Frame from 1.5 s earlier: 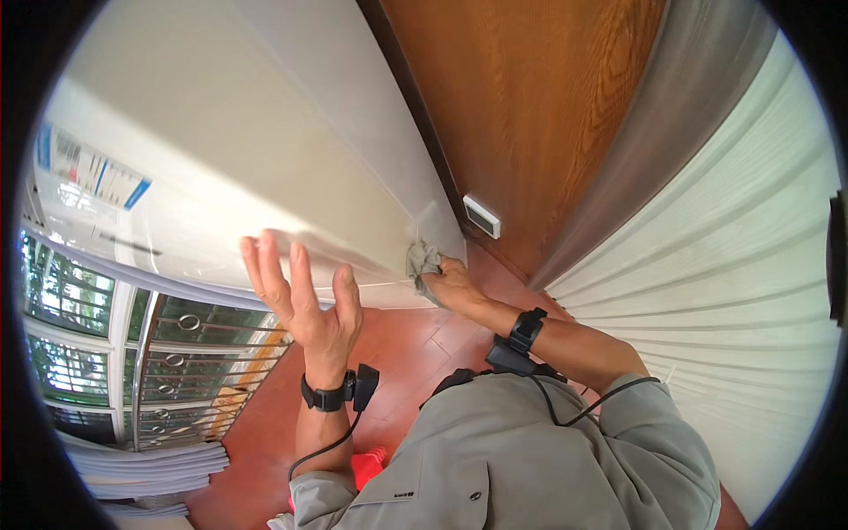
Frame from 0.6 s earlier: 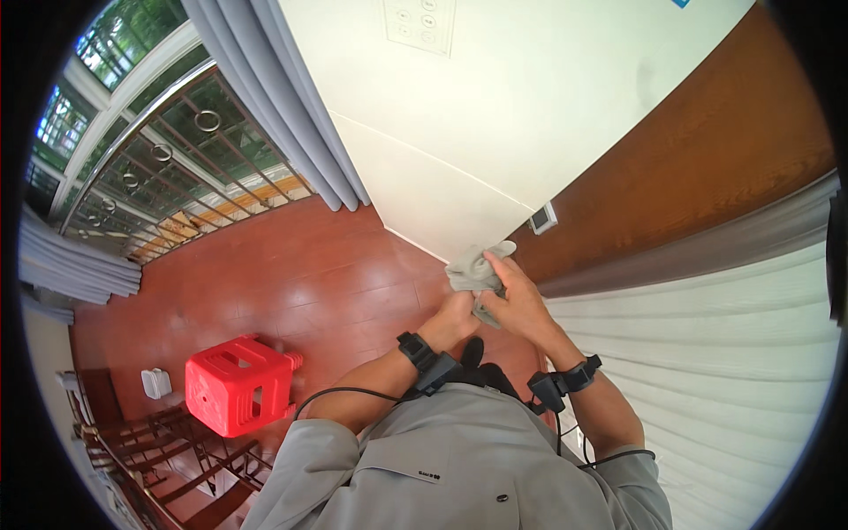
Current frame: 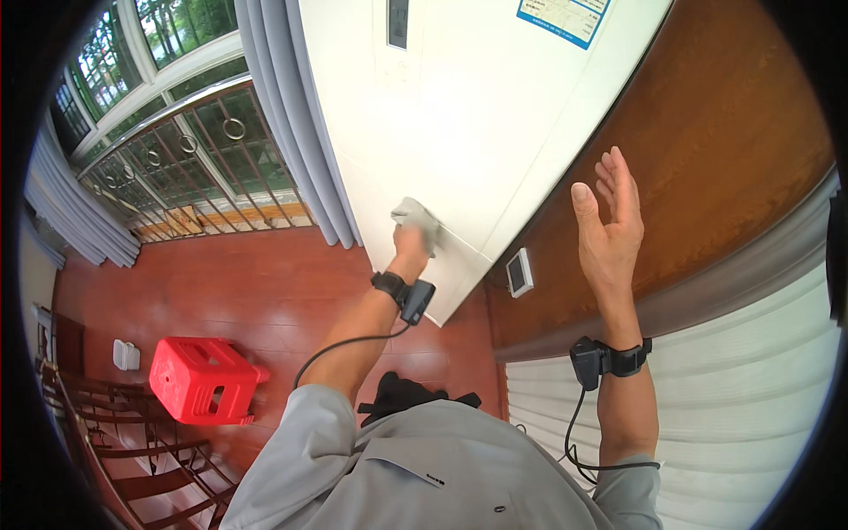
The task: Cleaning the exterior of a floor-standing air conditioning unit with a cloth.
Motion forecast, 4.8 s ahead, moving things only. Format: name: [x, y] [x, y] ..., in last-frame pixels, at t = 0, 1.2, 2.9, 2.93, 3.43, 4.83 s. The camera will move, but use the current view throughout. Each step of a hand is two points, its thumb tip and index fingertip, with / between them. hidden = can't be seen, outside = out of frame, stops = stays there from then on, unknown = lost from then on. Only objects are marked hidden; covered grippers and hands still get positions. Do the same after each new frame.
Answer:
gray cleaning cloth: [417, 220] [398, 210] [368, 176] [366, 177] [366, 190] [367, 211]
left hand: [416, 207]/[425, 216] [399, 208]/[401, 206] [361, 159]/[359, 165] [359, 161]/[357, 166] [356, 176]/[362, 180] [359, 189]/[372, 200]
right hand: [579, 184]/[612, 152] [583, 179]/[627, 177] [616, 215]/[636, 218] [614, 213]/[634, 216] [601, 213]/[627, 215] [654, 223]/[659, 239]

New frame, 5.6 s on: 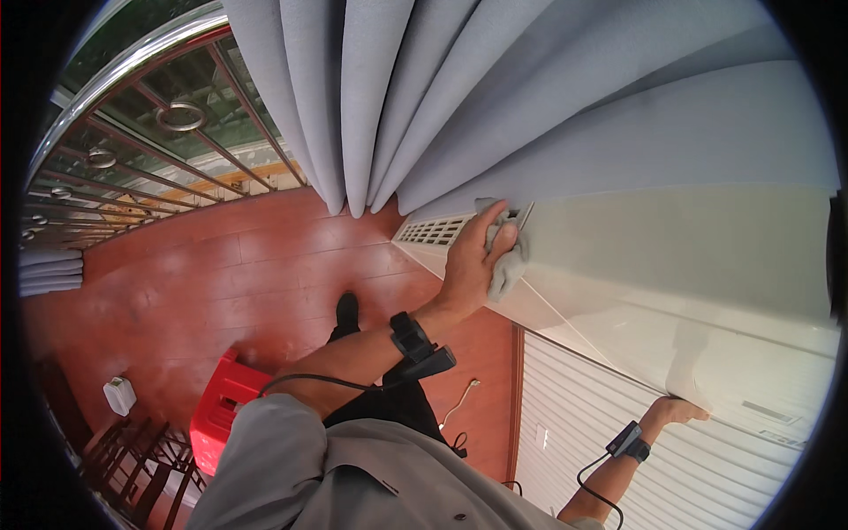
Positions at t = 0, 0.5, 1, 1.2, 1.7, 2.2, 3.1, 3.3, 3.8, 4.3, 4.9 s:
gray cleaning cloth: [505, 254] [466, 254] [468, 264] [486, 272] [481, 237] [546, 184] [746, 81] [745, 86] [543, 169] [466, 217] [438, 226]
left hand: [517, 233]/[504, 212] [484, 259]/[455, 225] [452, 247]/[454, 255] [469, 255]/[470, 257] [478, 216]/[469, 206] [559, 176]/[558, 160] [775, 106]/[755, 55] [768, 114]/[751, 65] [564, 175]/[551, 155] [481, 221]/[468, 208] [453, 223]/[445, 228]
right hand: [710, 408]/[703, 394] [714, 407]/[705, 384] [641, 376]/[637, 365] [559, 380]/[560, 371] [495, 379]/[493, 374] [483, 382]/[482, 376] [506, 339]/[505, 327] [496, 334]/[496, 322] [479, 346]/[480, 337] [468, 364]/[468, 355] [465, 368]/[464, 362]

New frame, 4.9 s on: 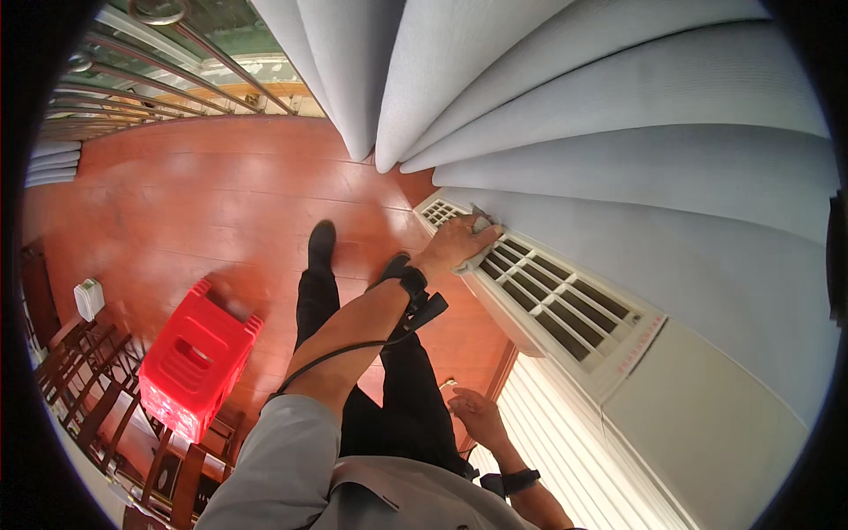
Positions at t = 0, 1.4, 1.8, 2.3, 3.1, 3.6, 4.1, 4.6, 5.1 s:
gray cleaning cloth: [480, 227] [520, 360] [531, 441] [555, 453] [580, 404] [625, 466] [550, 375] [590, 471] [551, 459]
left hand: [501, 231]/[486, 230] [537, 328]/[533, 316] [571, 430]/[554, 406] [579, 465]/[577, 425] [647, 415]/[627, 397] [654, 419]/[628, 402] [562, 419]/[558, 391] [572, 460]/[574, 426] [568, 464]/[584, 445]
right hand: [454, 404]/[455, 393] [452, 418]/[472, 396] [513, 450]/[569, 419] [546, 457]/[562, 436] [588, 405]/[596, 401] [634, 470]/[642, 457] [561, 381]/[562, 370] [590, 476]/[604, 463] [536, 463]/[551, 450]

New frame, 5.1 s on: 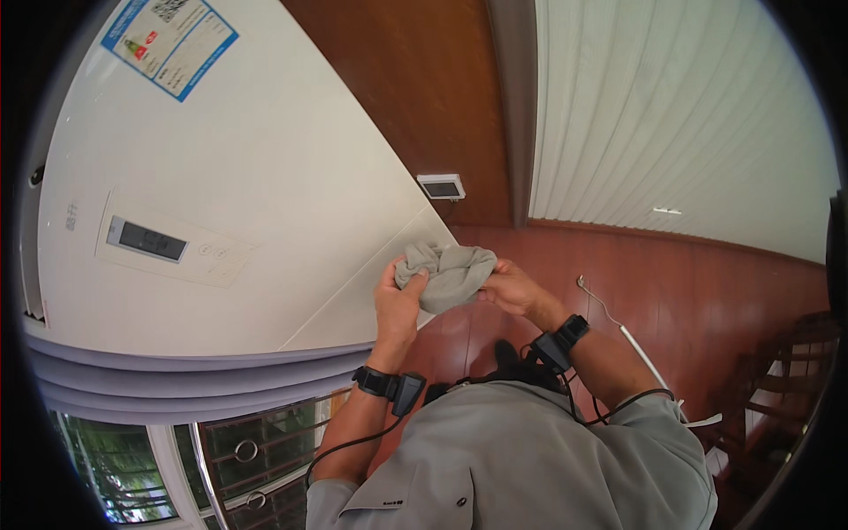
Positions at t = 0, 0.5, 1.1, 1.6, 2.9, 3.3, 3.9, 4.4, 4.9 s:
gray cleaning cloth: [448, 274] [433, 303] [428, 217] [335, 329] [349, 321] [319, 343] [224, 336] [212, 344] [304, 307]
left hand: [424, 271]/[416, 255] [428, 306]/[424, 285] [324, 371]/[322, 356] [278, 354]/[267, 336] [283, 343]/[275, 328] [285, 349]/[279, 327] [258, 335]/[249, 323] stops
right hand: [471, 278]/[458, 265] [460, 299]/[443, 303] [431, 213]/[426, 215] [328, 322]/[337, 319] [341, 311]/[352, 312] [312, 335]/[323, 335] [224, 352]/[225, 332] [221, 350]/[203, 342] [294, 312]/[304, 299]

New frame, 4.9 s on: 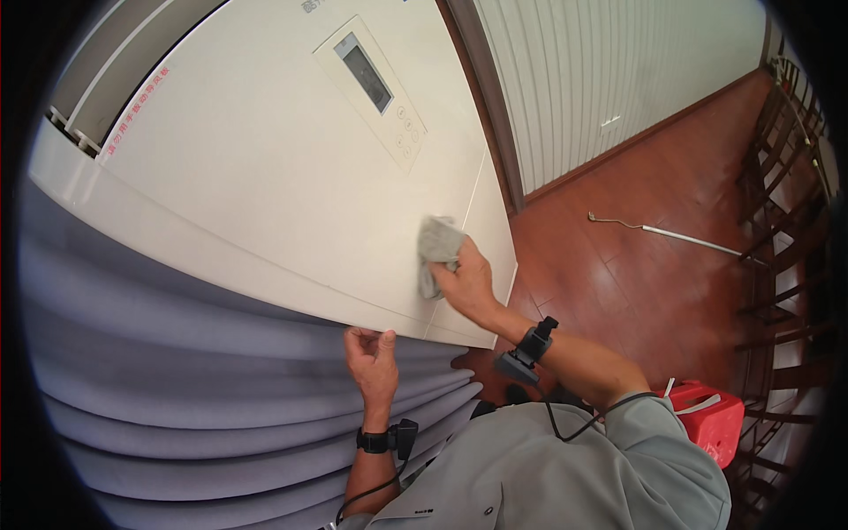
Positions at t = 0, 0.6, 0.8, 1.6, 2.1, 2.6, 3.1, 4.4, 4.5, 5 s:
gray cleaning cloth: [439, 250] [411, 306] [429, 299] [451, 312] [471, 328] [469, 342] [477, 320] [468, 294] [472, 298] [469, 264]
left hand: [390, 329]/[374, 329] [382, 326]/[373, 325] [386, 327]/[382, 329] [420, 349]/[416, 356] [422, 349]/[410, 352] [371, 373]/[355, 380] [299, 440]/[277, 448] [421, 361]/[416, 375] stops
right hand: [431, 261]/[435, 245] [419, 323]/[412, 289] [434, 312]/[437, 282] [450, 313]/[459, 301] [469, 324]/[470, 327] [469, 333]/[465, 339] [475, 312]/[472, 315] [463, 303]/[470, 288] [468, 303]/[473, 294] [465, 267]/[467, 271]

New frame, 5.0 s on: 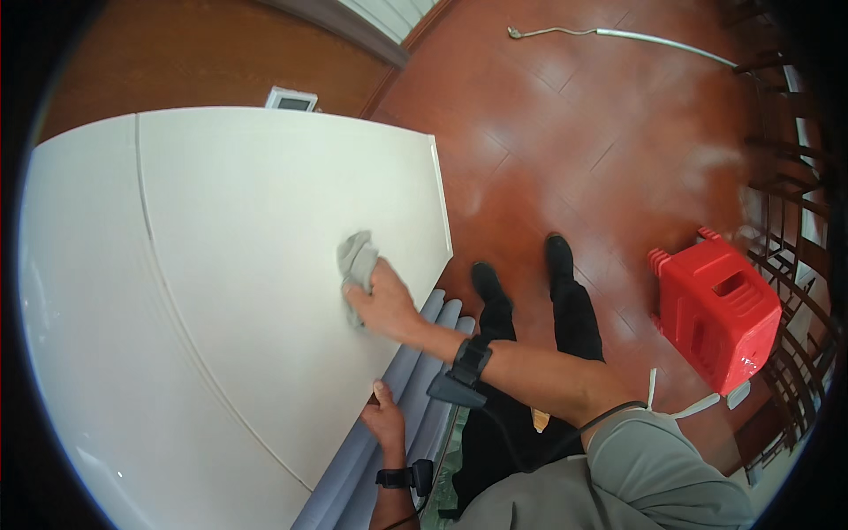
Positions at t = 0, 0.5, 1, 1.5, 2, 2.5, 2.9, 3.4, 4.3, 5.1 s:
gray cleaning cloth: [356, 268] [251, 275] [287, 150] [350, 152] [398, 143] [435, 152] [412, 137] [371, 140] [264, 140] [113, 147]
left hand: [378, 382]/[382, 385] [397, 369]/[375, 353] [394, 278]/[373, 263] [368, 238]/[349, 234] [374, 241]/[360, 239] [373, 242]/[361, 249] [381, 243]/[366, 244] [391, 240]/[377, 236] [367, 227]/[342, 215] [167, 238]/[159, 242]
right hand: [352, 283]/[360, 274] [265, 313]/[259, 269] [291, 178]/[293, 136] [345, 158]/[359, 163] [396, 144]/[396, 148] [430, 152]/[428, 154] [414, 140]/[415, 143] [376, 142]/[381, 145] [272, 135]/[285, 139] [106, 159]/[110, 168]

